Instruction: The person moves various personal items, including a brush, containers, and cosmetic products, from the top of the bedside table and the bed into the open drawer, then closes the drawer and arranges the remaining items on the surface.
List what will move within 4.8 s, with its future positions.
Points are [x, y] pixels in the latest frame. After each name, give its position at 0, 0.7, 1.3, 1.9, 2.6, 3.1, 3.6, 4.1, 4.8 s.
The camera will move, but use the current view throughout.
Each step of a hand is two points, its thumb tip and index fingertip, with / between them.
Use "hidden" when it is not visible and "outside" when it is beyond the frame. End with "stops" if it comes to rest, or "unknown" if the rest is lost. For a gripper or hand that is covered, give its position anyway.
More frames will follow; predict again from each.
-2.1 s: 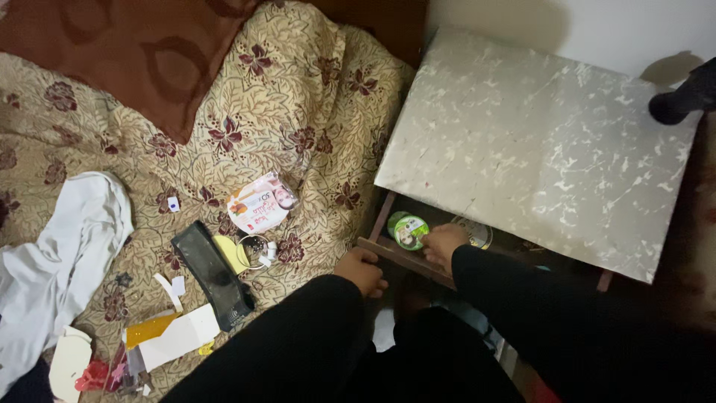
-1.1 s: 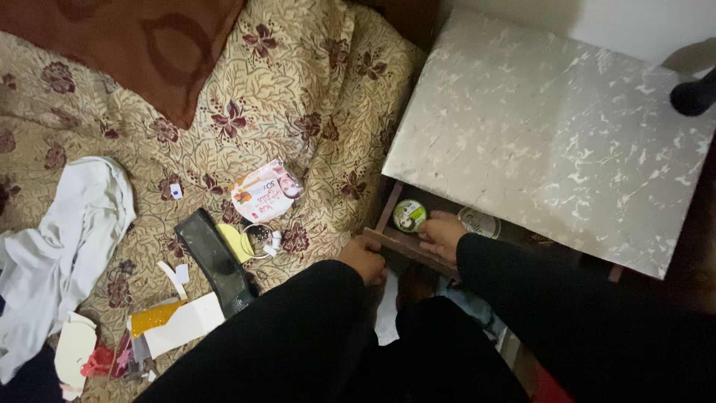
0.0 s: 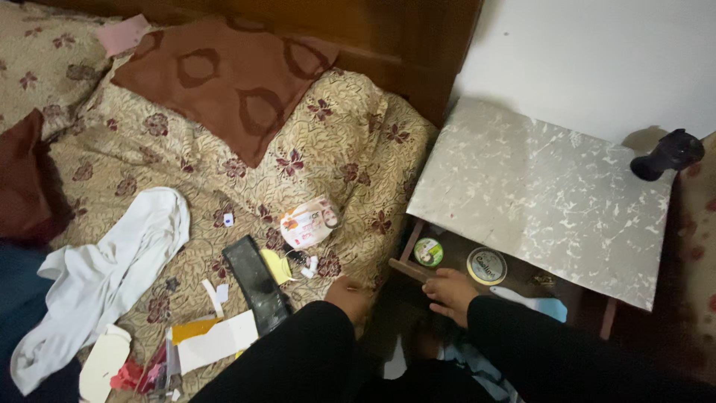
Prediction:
thin metal bangle: [298, 265] [298, 265] [284, 266] [290, 268] [271, 270] [286, 270] [290, 273] [294, 274] [358, 283]
small white crumpled piece: [310, 268] [310, 268] [310, 268] [310, 268] [287, 281] [314, 277] [312, 274] [357, 249] [357, 249]
left hand: [365, 297]/[363, 290] [284, 309]/[280, 299] [288, 279]/[280, 269] [287, 279]/[281, 280] [274, 272]/[263, 263] [273, 278]/[267, 266] [277, 282]/[273, 269] [280, 278]/[278, 267] [337, 284]/[342, 282]
right hand: [427, 290]/[435, 274] [351, 307]/[364, 291] [331, 290]/[334, 278] [349, 289]/[363, 278] [353, 288]/[354, 273] [347, 285]/[342, 276] [307, 279]/[307, 277] [308, 282]/[307, 268] [371, 287]/[369, 288]

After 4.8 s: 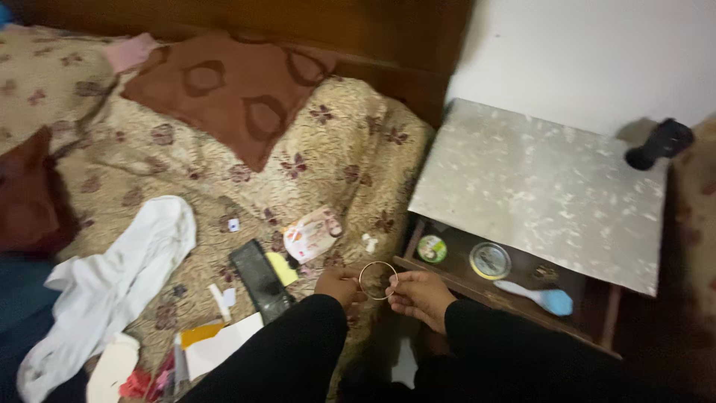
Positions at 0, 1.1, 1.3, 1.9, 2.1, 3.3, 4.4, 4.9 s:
thin metal bangle: [378, 280] [487, 299] [486, 298] [475, 291] [461, 275] [464, 273] [464, 273] hidden
left hand: [356, 282]/[361, 280] [423, 264]/[429, 267] [431, 254]/[438, 261] [440, 256]/[441, 256] [432, 259]/[434, 260] [400, 284]/[397, 276] [286, 363]/[281, 356] [234, 386]/[232, 383]
right hand: [392, 282]/[390, 284] [495, 294]/[495, 293] [497, 293]/[495, 294] [490, 285]/[487, 282] [478, 277]/[475, 274] [470, 273]/[469, 273] [373, 309]/[373, 298] [347, 309]/[345, 299]

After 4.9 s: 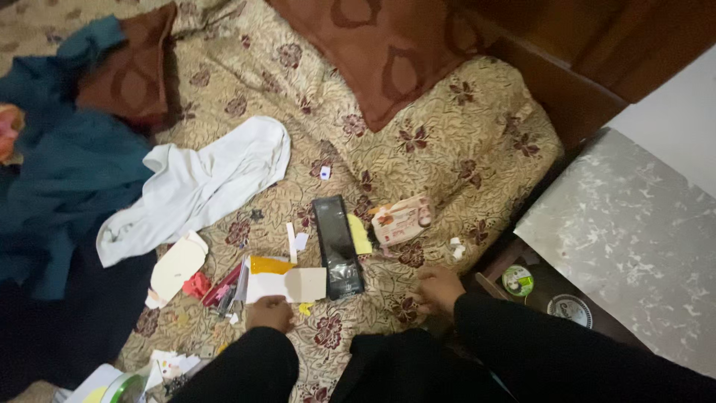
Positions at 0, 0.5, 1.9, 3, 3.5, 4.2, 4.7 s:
dark red cosmetic tube: [224, 285] [228, 259] [234, 267] [374, 235] [502, 235] [617, 265] [667, 334]
left hand: [287, 305]/[285, 300] [239, 263]/[230, 256] [244, 275]/[230, 267] [370, 228]/[364, 214] [475, 207]/[464, 195] [584, 230]/[574, 235] [621, 311]/[630, 316]
right hand: [420, 287]/[418, 275] [397, 280]/[397, 270] [393, 278]/[392, 269] [463, 260]/[459, 249] [534, 256]/[534, 250] [656, 301]/[635, 298] [704, 363]/[690, 366]

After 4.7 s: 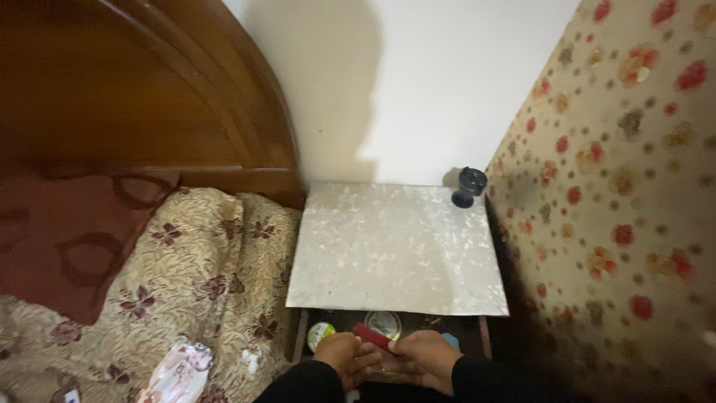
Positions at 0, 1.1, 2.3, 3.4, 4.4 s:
dark red cosmetic tube: [375, 338] [411, 358] [426, 357] [407, 352] [407, 352]
left hand: [355, 340]/[364, 337] [353, 335]/[357, 336] [333, 349]/[331, 352] [350, 343]/[352, 346] [324, 354]/[328, 351]
right hand: [394, 344]/[394, 351] [422, 357]/[421, 358] [433, 356]/[435, 358] [520, 236]/[459, 228] [472, 320]/[425, 319]

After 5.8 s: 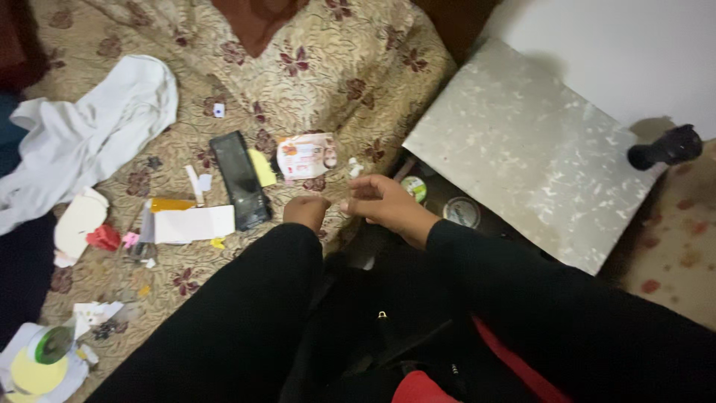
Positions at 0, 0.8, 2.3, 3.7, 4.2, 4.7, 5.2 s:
small clear cosmetic bottle with dark cap: [139, 246] [139, 246] hidden [267, 220] [359, 215] [435, 208] [484, 227]
left hand: [326, 201]/[326, 206] [236, 242]/[234, 245] [160, 269]/[134, 277] [279, 222]/[274, 239] [362, 221]/[353, 210] [433, 213]/[429, 203] [478, 221]/[479, 218]
right hand: [346, 206]/[351, 188] [282, 229]/[297, 214] [274, 226]/[289, 211] [365, 230]/[369, 221] [418, 235]/[419, 228] [463, 234]/[464, 228] [494, 235]/[494, 230]

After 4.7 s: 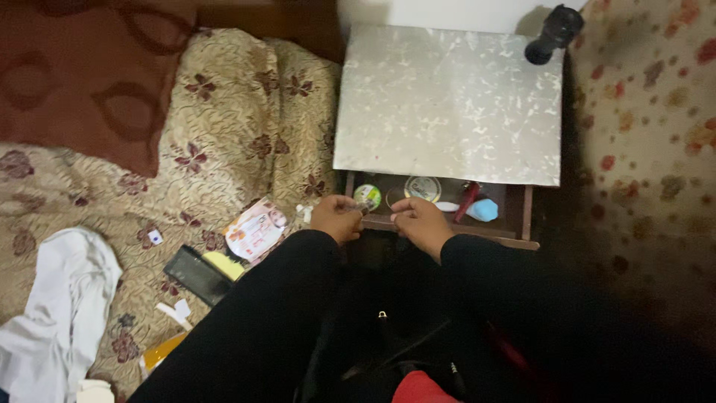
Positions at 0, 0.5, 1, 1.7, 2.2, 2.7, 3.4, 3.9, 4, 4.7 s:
small clear cosmetic bottle with dark cap: [358, 207] [410, 200] [427, 198] [430, 203] [411, 199] [411, 199] [411, 199] [411, 199] [411, 199] hidden
left hand: [359, 213]/[352, 205] [402, 197]/[404, 193] [419, 192]/[418, 190] [391, 203]/[391, 199] [381, 200]/[380, 199] [389, 198]/[387, 196] [355, 233]/[353, 227] [300, 290]/[297, 285] [289, 302]/[287, 297] [236, 371]/[230, 364]
right hand: [393, 218]/[394, 211] [420, 205]/[420, 198] [441, 200]/[436, 199] [437, 201]/[440, 198] [440, 200]/[443, 195] [445, 205]/[447, 199] [425, 225]/[424, 217] [373, 250]/[371, 240] [362, 256]/[360, 245] [301, 290]/[299, 281]

